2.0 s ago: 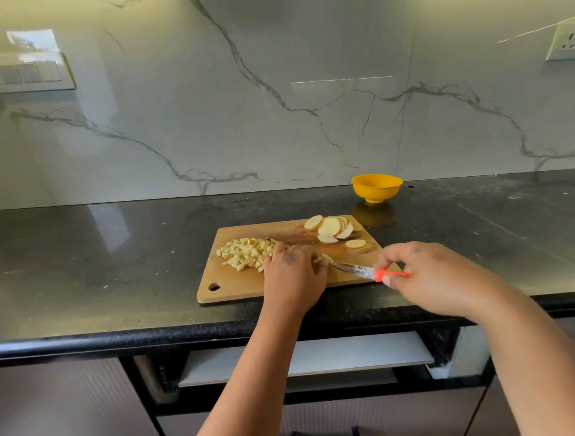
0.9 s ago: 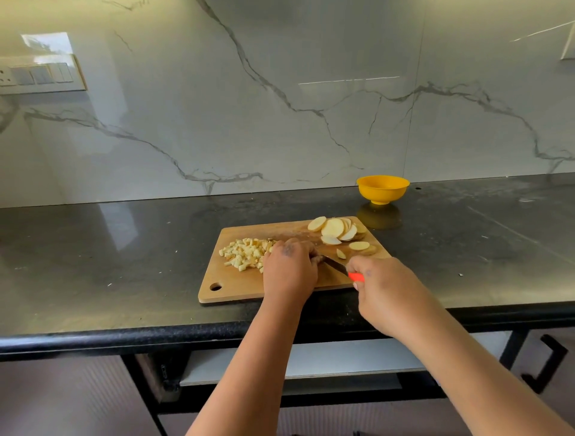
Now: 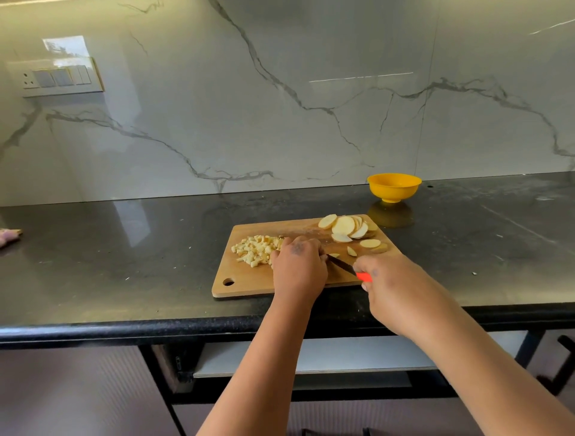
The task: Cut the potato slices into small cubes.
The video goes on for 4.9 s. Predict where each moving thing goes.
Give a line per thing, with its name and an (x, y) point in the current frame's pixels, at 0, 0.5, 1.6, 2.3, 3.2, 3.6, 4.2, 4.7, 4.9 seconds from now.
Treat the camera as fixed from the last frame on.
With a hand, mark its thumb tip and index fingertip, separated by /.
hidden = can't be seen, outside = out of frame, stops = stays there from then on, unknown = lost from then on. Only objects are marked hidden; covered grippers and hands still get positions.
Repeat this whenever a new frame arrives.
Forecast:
red-handled knife: (356, 273) (397, 255) (387, 273) (373, 236) (370, 247) (371, 261) (362, 265) (380, 255) (364, 266)
small potato sliver: (351, 252) (351, 252) (351, 252) (351, 252) (341, 254) (335, 254) (331, 254) (333, 256) (330, 259)
left hand: (321, 247)/(319, 251) (335, 250)/(327, 247) (315, 249)/(323, 245) (299, 234)/(307, 223) (339, 252)/(339, 245) (333, 247)/(332, 246) (333, 248)/(330, 248) (321, 250)/(332, 250) (318, 253)/(327, 259)
right hand: (371, 291)/(350, 269) (402, 257)/(389, 251) (397, 270)/(390, 270) (379, 241)/(375, 238) (378, 246)/(371, 240) (378, 263)/(372, 255) (374, 274)/(363, 266) (388, 257)/(381, 254) (373, 269)/(367, 265)

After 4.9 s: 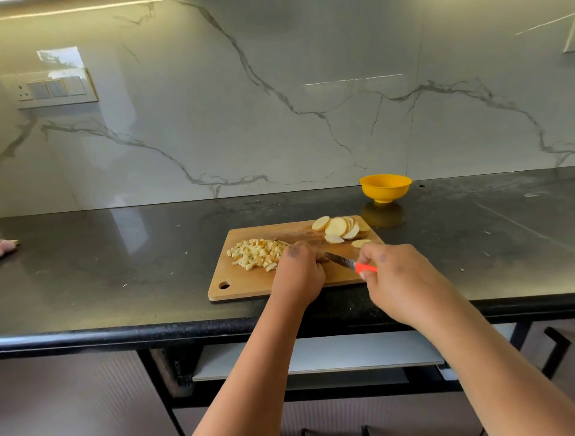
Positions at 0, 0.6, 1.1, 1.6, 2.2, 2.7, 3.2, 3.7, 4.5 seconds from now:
red-handled knife: (354, 265) (347, 270) (376, 274) (355, 240) (357, 231) (363, 225) (367, 225) (364, 251) (364, 273)
small stack of potato slices: (321, 223) (321, 223) (321, 223) (321, 223) (321, 223) (324, 223) (322, 226) (323, 251) (323, 251)
left hand: (311, 254)/(320, 260) (311, 255)/(318, 261) (316, 259)/(320, 261) (344, 250)/(339, 242) (302, 228)/(301, 226) (323, 233)/(322, 220) (325, 238)/(327, 218) (315, 260)/(328, 249) (318, 260)/(329, 247)
right hand: (362, 267)/(357, 264) (352, 278)/(346, 270) (380, 269)/(384, 278) (362, 241)/(359, 242) (363, 239)/(363, 234) (368, 237)/(366, 228) (373, 235)/(369, 234) (368, 249)/(367, 251) (374, 282)/(365, 278)

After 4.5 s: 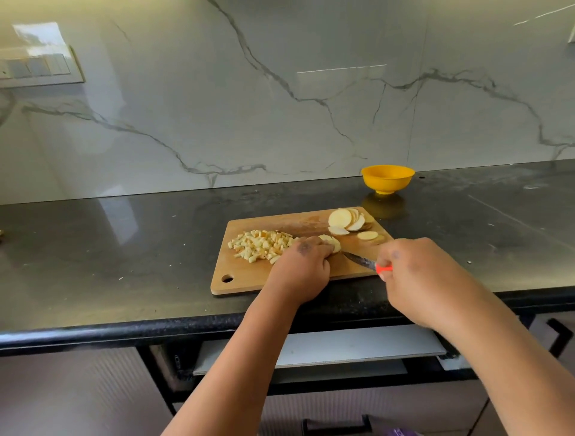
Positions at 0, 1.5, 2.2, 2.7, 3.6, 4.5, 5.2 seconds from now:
red-handled knife: (375, 266) (351, 249) (345, 249) (347, 247) (349, 250) (350, 247) (339, 250)
left hand: (324, 252)/(335, 239) (319, 257)/(323, 251) (321, 253)/(322, 246) (320, 252)/(321, 249) (318, 253)/(320, 250) (309, 248)/(315, 244) (308, 248)/(314, 249)
right hand: (385, 275)/(376, 271) (359, 253)/(358, 254) (351, 251)/(345, 251) (356, 249)/(351, 247) (355, 252)/(352, 251) (354, 250)/(357, 249) (345, 253)/(342, 253)

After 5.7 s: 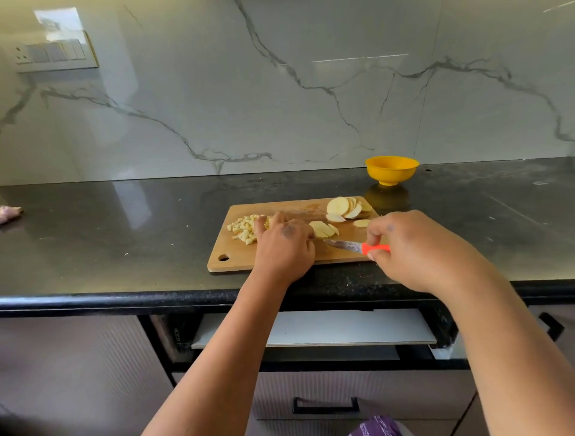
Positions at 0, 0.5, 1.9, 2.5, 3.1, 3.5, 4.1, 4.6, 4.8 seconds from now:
red-handled knife: (361, 248) (383, 213) (372, 218) (361, 231) (344, 236) (354, 239) (346, 245) (350, 243) (337, 238)
small stack of potato slices: (322, 229) (335, 231) (333, 234) stops
left hand: (304, 234)/(311, 236) (359, 234)/(330, 212) (343, 229)/(323, 226) (328, 235)/(320, 241) (326, 236)/(325, 218) (332, 240)/(329, 219) (334, 239)/(331, 220) (330, 242)/(326, 222) (331, 241)/(326, 224)
right hand: (366, 245)/(370, 251) (387, 210)/(389, 213) (376, 215)/(378, 212) (373, 236)/(365, 227) (349, 266)/(347, 260) (358, 242)/(360, 238) (350, 252)/(348, 254) (355, 246)/(356, 242) (349, 248)/(345, 250)

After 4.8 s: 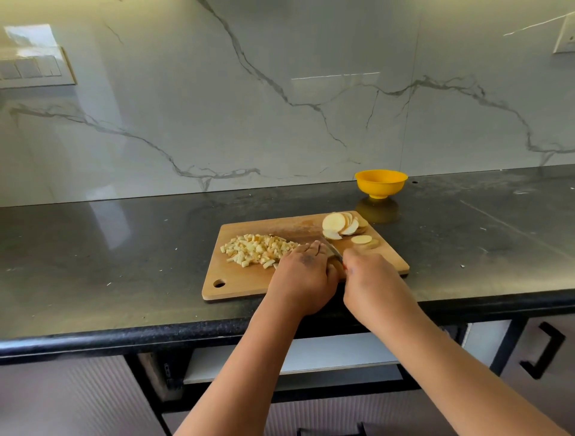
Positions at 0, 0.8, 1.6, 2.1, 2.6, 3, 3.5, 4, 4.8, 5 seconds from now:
red-handled knife: (340, 258) (335, 257) (349, 260) (337, 261) (344, 265) (331, 260) (361, 275) (339, 269) (376, 268) (355, 250)
left hand: (331, 261)/(324, 242) (327, 259)/(320, 256) (320, 262)/(314, 276) (323, 261)/(316, 274) (319, 264)/(313, 280) (320, 263)/(314, 279) (321, 263)/(317, 269) (304, 260)/(305, 276) (306, 264)/(308, 277) (312, 247)/(297, 221)
right hand: (351, 268)/(349, 270) (345, 270)/(341, 270) (356, 262)/(356, 261) (346, 273)/(340, 270) (351, 268)/(348, 265) (346, 270)/(336, 267) (365, 276)/(362, 279) (345, 273)/(341, 272) (382, 268)/(382, 273) (364, 256)/(364, 259)

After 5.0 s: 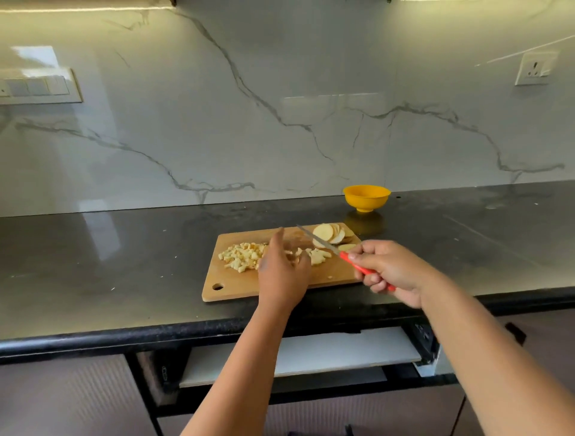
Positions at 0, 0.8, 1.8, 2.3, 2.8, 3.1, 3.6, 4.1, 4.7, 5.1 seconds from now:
red-handled knife: (341, 254) (351, 250) (349, 252) (348, 252) (350, 250) (351, 250) (349, 252) (345, 244) (344, 250) (357, 257)
small stack of potato slices: (316, 256) (318, 251) (318, 251) (319, 245) hidden hidden hidden hidden hidden hidden
potato slice offcut: hidden hidden (323, 246) (323, 246) (323, 246) (328, 244) (315, 256) (316, 255) (319, 257) (323, 258)
left hand: (303, 252)/(290, 229) (291, 243)/(298, 229) (267, 231)/(278, 234) (314, 242)/(303, 243) (284, 226)/(284, 222) (327, 241)/(312, 232) (297, 238)/(300, 239) (302, 258)/(313, 250) (307, 258)/(314, 250) (310, 259)/(319, 253)
right hand: (349, 259)/(349, 262) (355, 251)/(352, 254) (353, 252)/(351, 256) (353, 252)/(351, 255) (355, 252)/(352, 254) (355, 251)/(352, 255) (352, 254)/(354, 255) (352, 243)/(362, 241) (354, 249)/(342, 240) (373, 258)/(350, 243)

